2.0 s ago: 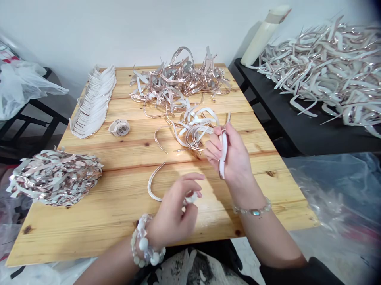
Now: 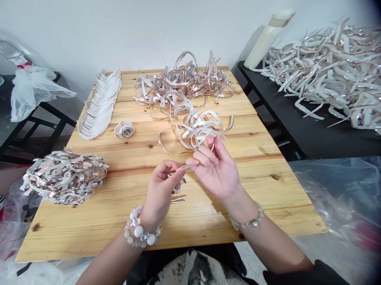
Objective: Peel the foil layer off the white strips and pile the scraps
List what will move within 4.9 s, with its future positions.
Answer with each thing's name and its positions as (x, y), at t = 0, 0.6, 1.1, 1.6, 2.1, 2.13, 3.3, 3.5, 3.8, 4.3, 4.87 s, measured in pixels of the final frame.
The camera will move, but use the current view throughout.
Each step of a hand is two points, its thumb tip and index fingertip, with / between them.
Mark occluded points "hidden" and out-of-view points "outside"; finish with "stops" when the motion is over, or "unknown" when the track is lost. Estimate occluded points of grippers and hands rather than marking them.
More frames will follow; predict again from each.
curved white and foil strip: (198, 162) (206, 161) (202, 164) (200, 168) (208, 166) (206, 167) (202, 174) (203, 170) (214, 163) (225, 171) (209, 148)
small wad of foil scraps: (178, 187) (184, 186) (181, 188) (179, 193) (182, 186) (182, 185) (182, 203) (185, 199) (182, 186) (176, 186) (169, 185)
left hand: (186, 169)/(178, 173) (191, 174)/(193, 172) (195, 183)/(197, 184) (191, 186)/(195, 189) (197, 181)/(197, 175) (198, 181)/(198, 176) (191, 190)/(188, 194) (193, 184)/(192, 188) (193, 178)/(187, 185) (191, 177)/(191, 183) (169, 170)/(161, 190)
right hand: (215, 134)/(214, 143) (226, 128)/(227, 136) (215, 135)/(218, 140) (213, 137)/(215, 142) (234, 124)/(235, 138) (230, 126)/(231, 140) (223, 131)/(220, 148) (232, 129)/(225, 147) (221, 145)/(211, 163) (205, 176)/(193, 185) (214, 137)/(205, 151)

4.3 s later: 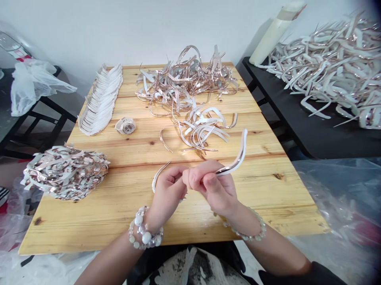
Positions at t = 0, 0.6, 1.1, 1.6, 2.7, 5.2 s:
curved white and foil strip: (229, 169) (212, 145) (172, 169) (161, 184) (162, 188) (162, 188)
curved white and foil strip: hidden hidden hidden hidden (200, 132) (225, 128)
small wad of foil scraps: (178, 183) (170, 182) (137, 170) (14, 190) hidden hidden
left hand: (193, 174)/(193, 181) (171, 167)/(163, 188) (140, 168)/(130, 159) (13, 177)/(45, 146) (71, 146)/(72, 158) unknown
right hand: (209, 174)/(195, 182) (218, 134)/(208, 148) (174, 182)/(184, 192) (165, 191)/(169, 197) (203, 143)/(199, 147) (222, 138)/(221, 133)

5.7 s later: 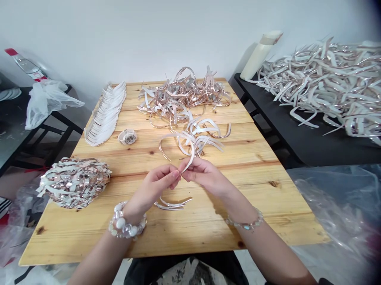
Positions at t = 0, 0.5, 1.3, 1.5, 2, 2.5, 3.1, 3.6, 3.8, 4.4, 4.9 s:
curved white and foil strip: (192, 147) (193, 160) (187, 160) (188, 160) (189, 160) (197, 153) (191, 163) (197, 171) (199, 172) (184, 170) (188, 172)
long peeled foil scrap: hidden hidden hidden hidden hidden hidden hidden hidden hidden (189, 194) (199, 198)
left hand: (181, 171)/(179, 183) (180, 178)/(179, 191) (181, 185)/(181, 194) (179, 187)/(179, 194) (180, 187)/(180, 197) (182, 178)/(185, 192) (180, 181)/(179, 199) (179, 184)/(178, 204) (180, 185)/(178, 205) (188, 202)/(188, 216) (205, 220)/(199, 226)
right hand: (182, 176)/(179, 170) (177, 164)/(182, 182) stops

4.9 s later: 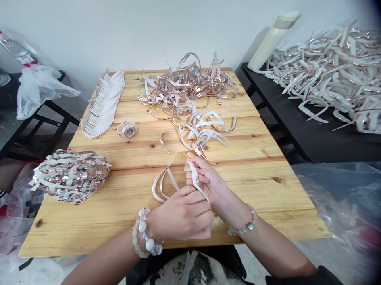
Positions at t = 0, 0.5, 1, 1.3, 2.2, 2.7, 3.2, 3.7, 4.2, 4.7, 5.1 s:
curved white and foil strip: (192, 167) (201, 162) (206, 153) (213, 156) (210, 166) (192, 152) (196, 164) (198, 165) (203, 165) stops
long peeled foil scrap: (203, 194) (174, 177) (204, 196) (219, 211) (200, 207) (181, 200) (194, 181) (200, 191) (207, 198) (217, 209) (219, 217)
left hand: (209, 216)/(203, 222) (170, 185)/(174, 200) (204, 217)/(202, 232) (223, 261)/(215, 268) (204, 195)/(204, 195) (190, 176)/(192, 189) (197, 189)/(198, 195) (199, 199)/(197, 210) (210, 219)/(213, 219) (224, 251)/(218, 242) (230, 266)/(218, 258)
right hand: (186, 159)/(201, 169) (210, 159)/(179, 169) (203, 145)/(199, 163) (215, 135)/(211, 151) (211, 152)/(204, 169) (191, 168)/(180, 171) unknown

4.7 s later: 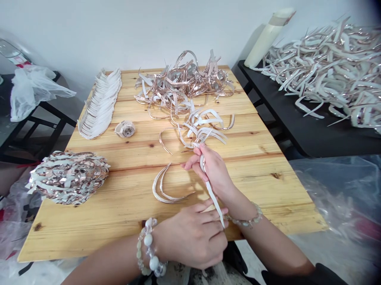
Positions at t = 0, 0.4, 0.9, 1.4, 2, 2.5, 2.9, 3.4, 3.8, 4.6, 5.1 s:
curved white and foil strip: (202, 162) (202, 163) (215, 161) (195, 162) (171, 171) (178, 150) (175, 166) (178, 169) (180, 169) (179, 166) (178, 171)
long peeled foil scrap: (217, 206) (219, 214) (193, 196) (189, 232) (182, 223) (181, 213) (182, 210) (183, 211) (183, 211) (194, 226) (228, 255)
left hand: (225, 248)/(219, 238) (231, 262)/(219, 254) (208, 192)/(207, 194) (203, 197)/(203, 201) (190, 186)/(193, 194) (185, 176)/(185, 185) (184, 171)/(186, 177) (183, 175)/(187, 174) (181, 173)/(186, 172) (204, 232)/(219, 248) outside/(243, 259)
right hand: (200, 141)/(200, 158) (201, 140)/(200, 156) (221, 134)/(213, 150) (197, 145)/(188, 164) (177, 169)/(186, 180) (180, 163)/(181, 154) (182, 172)/(175, 168) (183, 170)/(174, 165) (184, 167)/(175, 167) (196, 141)/(194, 146) (198, 140)/(196, 144)

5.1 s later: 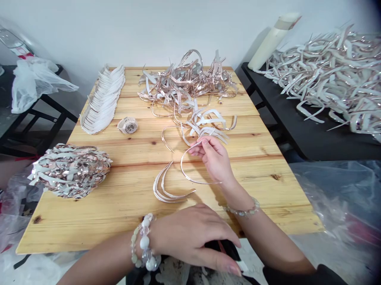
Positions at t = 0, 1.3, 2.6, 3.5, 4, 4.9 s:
curved white and foil strip: (182, 168) (158, 186) hidden hidden hidden hidden
white strip with wide foil edge: hidden hidden (194, 144) (187, 155) (198, 157) (189, 140)
long peeled foil scrap: (229, 252) (221, 247) (184, 209) stops
left hand: (247, 280)/(244, 256) (220, 254)/(227, 263) (193, 177)/(193, 174) (185, 176)/(183, 191) (184, 180)/(187, 192) (183, 173)/(185, 187)

